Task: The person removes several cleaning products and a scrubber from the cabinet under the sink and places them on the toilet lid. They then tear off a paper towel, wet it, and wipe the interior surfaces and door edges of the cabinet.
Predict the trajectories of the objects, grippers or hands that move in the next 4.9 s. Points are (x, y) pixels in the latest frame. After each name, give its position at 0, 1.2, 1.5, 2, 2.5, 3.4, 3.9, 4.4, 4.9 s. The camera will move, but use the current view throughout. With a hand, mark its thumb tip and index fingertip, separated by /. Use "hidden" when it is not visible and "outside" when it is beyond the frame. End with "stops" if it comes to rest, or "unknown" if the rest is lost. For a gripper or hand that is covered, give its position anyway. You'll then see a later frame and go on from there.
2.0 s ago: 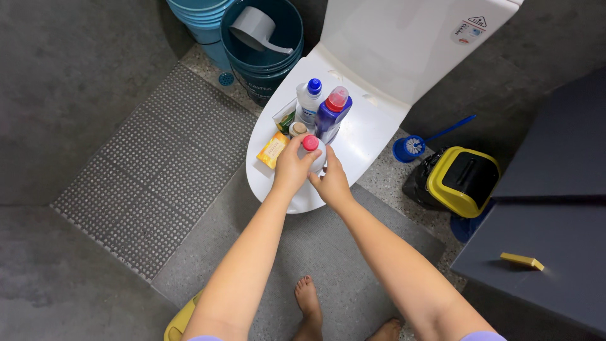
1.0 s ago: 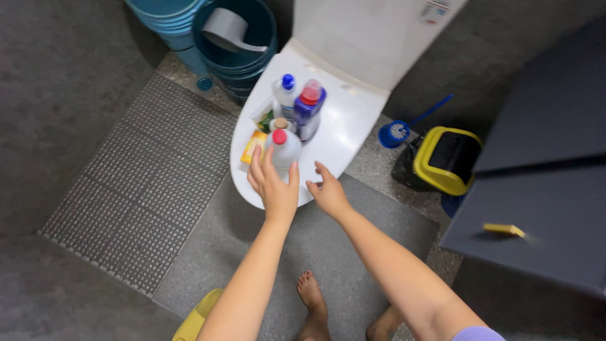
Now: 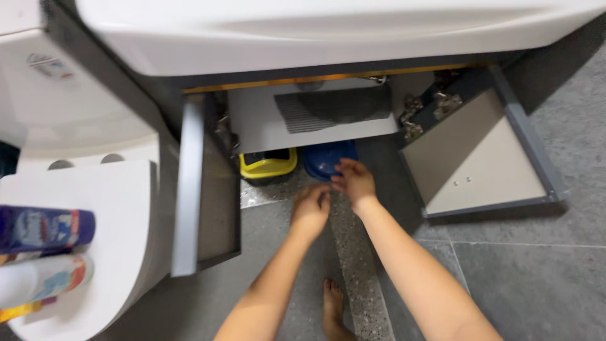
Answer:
gray mesh scrubber cloth: (333, 108) (365, 121) (361, 141) (333, 175) (288, 285) (142, 266) (145, 245) (140, 244) (125, 234)
left hand: (327, 196)/(326, 187) (365, 121)/(344, 105) (366, 134)/(350, 124) (330, 159)/(315, 146) (275, 280)/(268, 274) (119, 305)/(119, 296) (116, 303)/(111, 292) (111, 303)/(107, 299) (107, 284)/(121, 274)
right hand: (345, 168)/(342, 162) (375, 139)/(366, 141) (384, 139)/(370, 141) (351, 160)/(344, 154) (305, 246)/(303, 242) (141, 248)/(147, 217) (144, 233)/(146, 225) (136, 245)/(145, 224) (109, 235)/(121, 235)

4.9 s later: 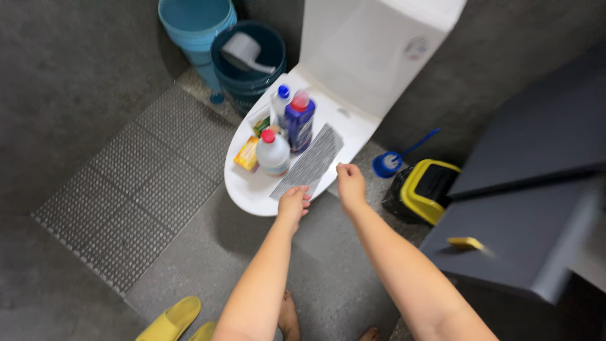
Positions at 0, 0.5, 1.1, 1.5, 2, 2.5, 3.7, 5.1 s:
white toilet paper roll: hidden hidden hidden hidden hidden hidden outside (563, 128)
left hand: (303, 188)/(308, 189) (465, 84)/(476, 74) outside unknown
right hand: (340, 164)/(339, 168) (539, 88)/(510, 88) outside unknown

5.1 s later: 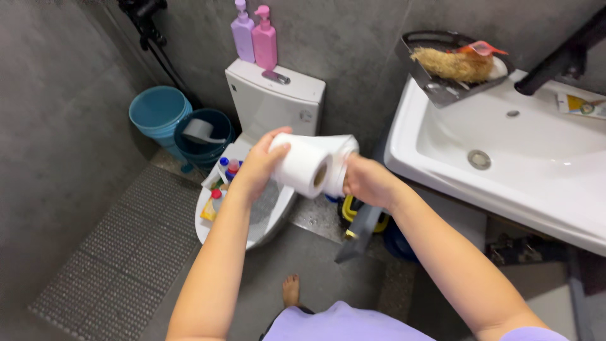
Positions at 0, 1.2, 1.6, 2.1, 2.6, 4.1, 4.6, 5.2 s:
white toilet paper roll: (301, 165) (300, 70) stops
torn piece of white tissue: (341, 163) (343, 122) (339, 119) (386, 127) (496, 137) (520, 103) (525, 125) (531, 154)
left hand: (288, 148)/(289, 131) (322, 78)/(319, 82) (321, 95)/(350, 110) (387, 115)/(394, 107) (492, 139)/(513, 120) (507, 103)/(495, 76) (482, 119)/(510, 121) (514, 154)/(528, 130)
right hand: (342, 157)/(318, 159) (351, 122)/(353, 118) (342, 130)/(345, 120) (403, 123)/(435, 112) (523, 123)/(521, 124) outside (543, 104)/(563, 85) (549, 173)/(530, 156)

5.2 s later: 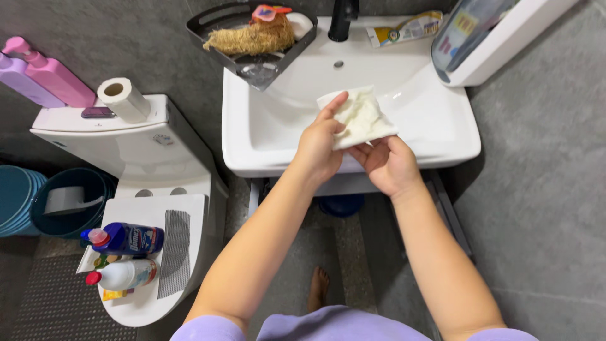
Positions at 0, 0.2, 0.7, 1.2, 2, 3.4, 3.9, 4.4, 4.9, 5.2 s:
torn piece of white tissue: (360, 117) (344, 168) (313, 241) (247, 192) (245, 228) hidden (253, 252) (257, 211) (263, 222) (259, 211)
gray cabinet door with gold handle: (254, 201) (254, 201) (254, 201) (254, 201) (248, 238) (249, 234) (251, 225) (256, 236) stops
left hand: (341, 127)/(347, 94) (325, 172)/(335, 148) (292, 236)/(296, 223) (233, 235)/(230, 220) (234, 229)/(239, 216) (244, 234)/(238, 217) stops
right hand: (382, 129)/(364, 116) (369, 171)/(349, 155) (338, 238)/(318, 224) (256, 213)/(254, 204) (256, 239)/(250, 225) (258, 221)/(252, 212) (256, 260)/(255, 252) (258, 232)/(255, 216) (261, 225)/(260, 212) (259, 224)/(267, 203)

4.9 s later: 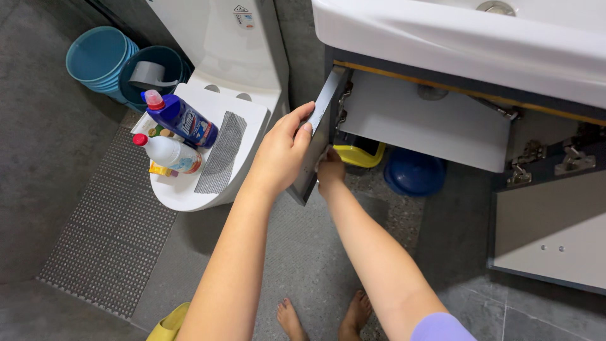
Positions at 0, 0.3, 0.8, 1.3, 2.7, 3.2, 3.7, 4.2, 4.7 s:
torn piece of white tissue: (324, 155) (330, 125) (308, 182) (326, 158) (326, 175) (308, 201) (329, 163) (304, 214) (303, 199)
left hand: (308, 126)/(310, 106) (311, 125)/(312, 107) (312, 122)/(312, 106) (310, 124)/(311, 107) (308, 123)/(310, 105) (306, 122)/(308, 104) (306, 126)/(308, 108) (309, 124)/(311, 107) (292, 116)/(311, 111)
right hand: (322, 157)/(325, 143) (326, 139)/(343, 120) (310, 195)/(304, 187) (326, 161)/(324, 151) (333, 168)/(327, 155) (319, 212)/(314, 204) (339, 149)/(331, 142) (315, 203)/(306, 195) (325, 203)/(310, 196)

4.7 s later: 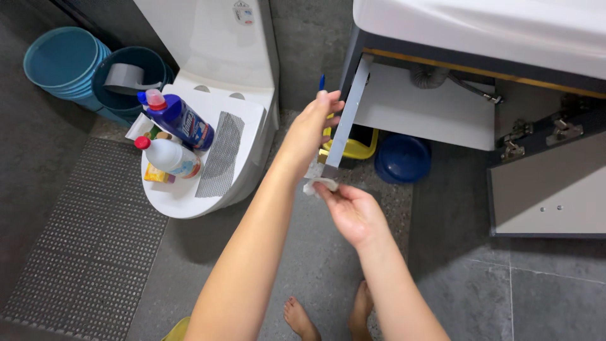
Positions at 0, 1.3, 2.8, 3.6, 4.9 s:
torn piece of white tissue: (319, 184) (348, 105) (447, 56) (603, 108) outside
gray cabinet door with gold handle: (345, 118) (342, 120) (360, 109) (348, 122) (347, 134)
left hand: (322, 96)/(335, 93) (321, 172)/(326, 142) (366, 107)/(357, 87) (352, 109)/(343, 90) (463, 139)/(471, 122)
right hand: (342, 187)/(326, 180) (342, 141)/(338, 119) (436, 69)/(443, 53) outside outside

